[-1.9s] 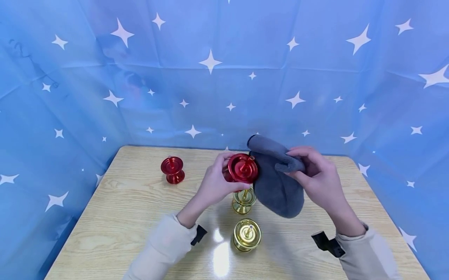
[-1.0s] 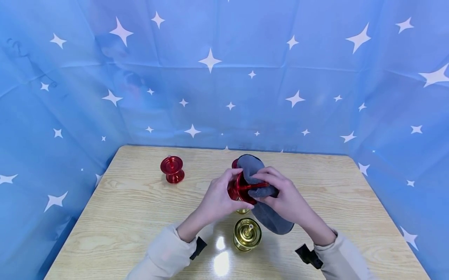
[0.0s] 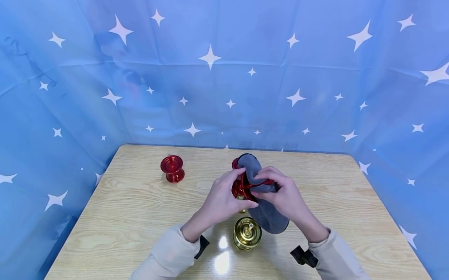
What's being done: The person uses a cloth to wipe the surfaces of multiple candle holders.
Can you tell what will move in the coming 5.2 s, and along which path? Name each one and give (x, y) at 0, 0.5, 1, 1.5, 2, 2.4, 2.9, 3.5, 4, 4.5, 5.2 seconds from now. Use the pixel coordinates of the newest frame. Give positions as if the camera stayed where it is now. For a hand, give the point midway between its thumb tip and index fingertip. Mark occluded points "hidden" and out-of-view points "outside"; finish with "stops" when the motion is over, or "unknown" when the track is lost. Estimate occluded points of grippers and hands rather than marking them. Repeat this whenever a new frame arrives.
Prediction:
red metal candle holder: (241, 187) (241, 183) (242, 184) (241, 185) (238, 179) (240, 174) (238, 175) (241, 179) (241, 177) (242, 176) (244, 180)
dark gray cloth: (263, 194) (276, 195) (268, 196) (264, 194) (273, 189) (266, 183) (258, 188) stops
left hand: (257, 186) (253, 182) (255, 183) (257, 183) (247, 177) (247, 169) (247, 169) (254, 176) (251, 173) (250, 173) (254, 178)
right hand: (258, 188) (275, 176) (260, 185) (258, 187) (276, 173) (273, 173) (263, 186) (270, 185) (266, 187) (266, 183) (266, 181)

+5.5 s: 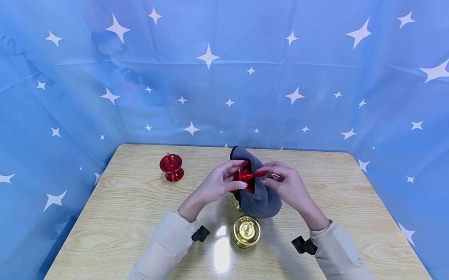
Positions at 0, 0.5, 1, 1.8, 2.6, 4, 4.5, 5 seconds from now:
red metal candle holder: (243, 177) (245, 169) (248, 164) (247, 168) (251, 161) (241, 155) (247, 156) (246, 159)
left hand: (252, 174) (249, 167) (251, 162) (251, 162) (252, 160) (239, 146) (248, 152) (248, 157)
right hand: (265, 177) (267, 173) (270, 165) (268, 167) (273, 160) (278, 159) (274, 162) (272, 162)

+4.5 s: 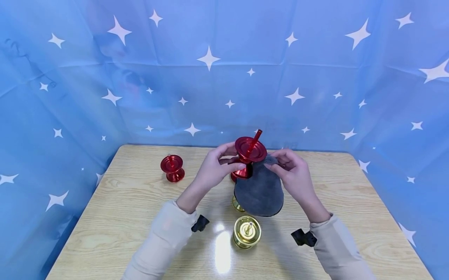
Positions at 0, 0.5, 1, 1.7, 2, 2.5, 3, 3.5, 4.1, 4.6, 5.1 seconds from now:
red metal candle holder: (247, 156) (246, 159) (246, 160) (246, 162) (245, 162) (246, 163) (248, 164) (247, 165) (244, 163) (247, 166) (247, 166)
left hand: (248, 153) (248, 157) (248, 159) (251, 165) (254, 165) (253, 167) (254, 168) stops
right hand: (274, 162) (272, 162) (266, 170) (267, 171) (266, 168) (266, 169) (269, 167) (268, 168) (265, 169) (269, 169) (269, 170)

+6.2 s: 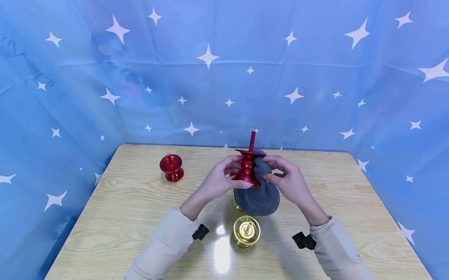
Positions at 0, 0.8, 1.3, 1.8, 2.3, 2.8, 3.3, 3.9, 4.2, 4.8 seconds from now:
red metal candle holder: (248, 166) (248, 165) (250, 167) (248, 167) (247, 170) (244, 162) (216, 153) (205, 166) stops
dark gray cloth: (259, 187) (260, 186) (259, 188) (261, 187) (262, 186) (264, 182) (295, 172) (291, 190) (288, 193) (287, 196)
left hand: (253, 171) (253, 170) (252, 172) (251, 172) (251, 160) (247, 152) (219, 148) (209, 164) (209, 163) (205, 164)
right hand: (268, 168) (268, 168) (271, 167) (271, 169) (271, 169) (278, 164) (319, 150) (310, 169) (307, 171) (306, 173)

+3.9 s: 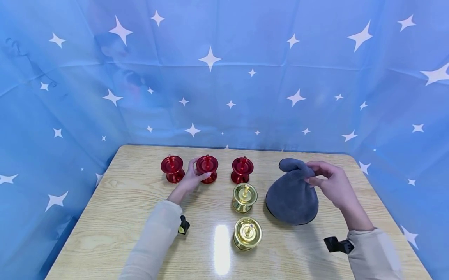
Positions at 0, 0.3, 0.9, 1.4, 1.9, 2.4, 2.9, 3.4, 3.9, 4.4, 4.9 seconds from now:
red metal candle holder: (173, 168) (173, 168) (173, 168) (173, 168) (173, 168) (176, 169) (212, 165) (239, 178) (238, 186) stops
dark gray cloth: (293, 193) (290, 195) (288, 198) (289, 199) (289, 200) (293, 196) (285, 177) (263, 192) (259, 198) (259, 201) (258, 202)
left hand: (210, 165) (210, 164) (206, 165) (174, 167) (175, 165) (179, 165) (218, 162) (249, 178) (251, 186) (253, 191) (254, 189)
right hand: (311, 172) (308, 174) (307, 176) (308, 177) (308, 178) (311, 175) (307, 159) (272, 174) (262, 187) (255, 194) (255, 192)

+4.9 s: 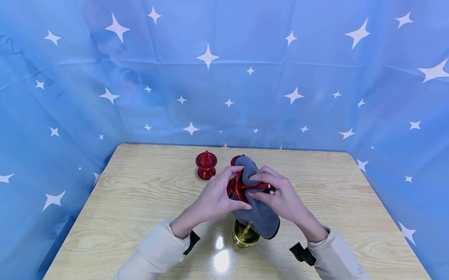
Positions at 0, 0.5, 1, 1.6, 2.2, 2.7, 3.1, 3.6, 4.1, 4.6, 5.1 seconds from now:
red metal candle holder: (237, 187) (239, 186) (236, 179) (235, 183) (236, 185) (237, 182) (228, 176) (236, 169) (237, 174) (238, 182) (239, 181)
dark gray cloth: (257, 199) (258, 199) (266, 191) (260, 199) (259, 200) (259, 199) (262, 195) (257, 190) (255, 192) (260, 189) (259, 192)
left hand: (253, 187) (255, 186) (246, 180) (248, 179) (250, 181) (250, 179) (238, 173) (245, 169) (249, 175) (250, 178) (247, 178)
right hand: (253, 190) (258, 188) (273, 176) (254, 183) (253, 189) (259, 185) (273, 173) (263, 175) (261, 184) (263, 177) (262, 178)

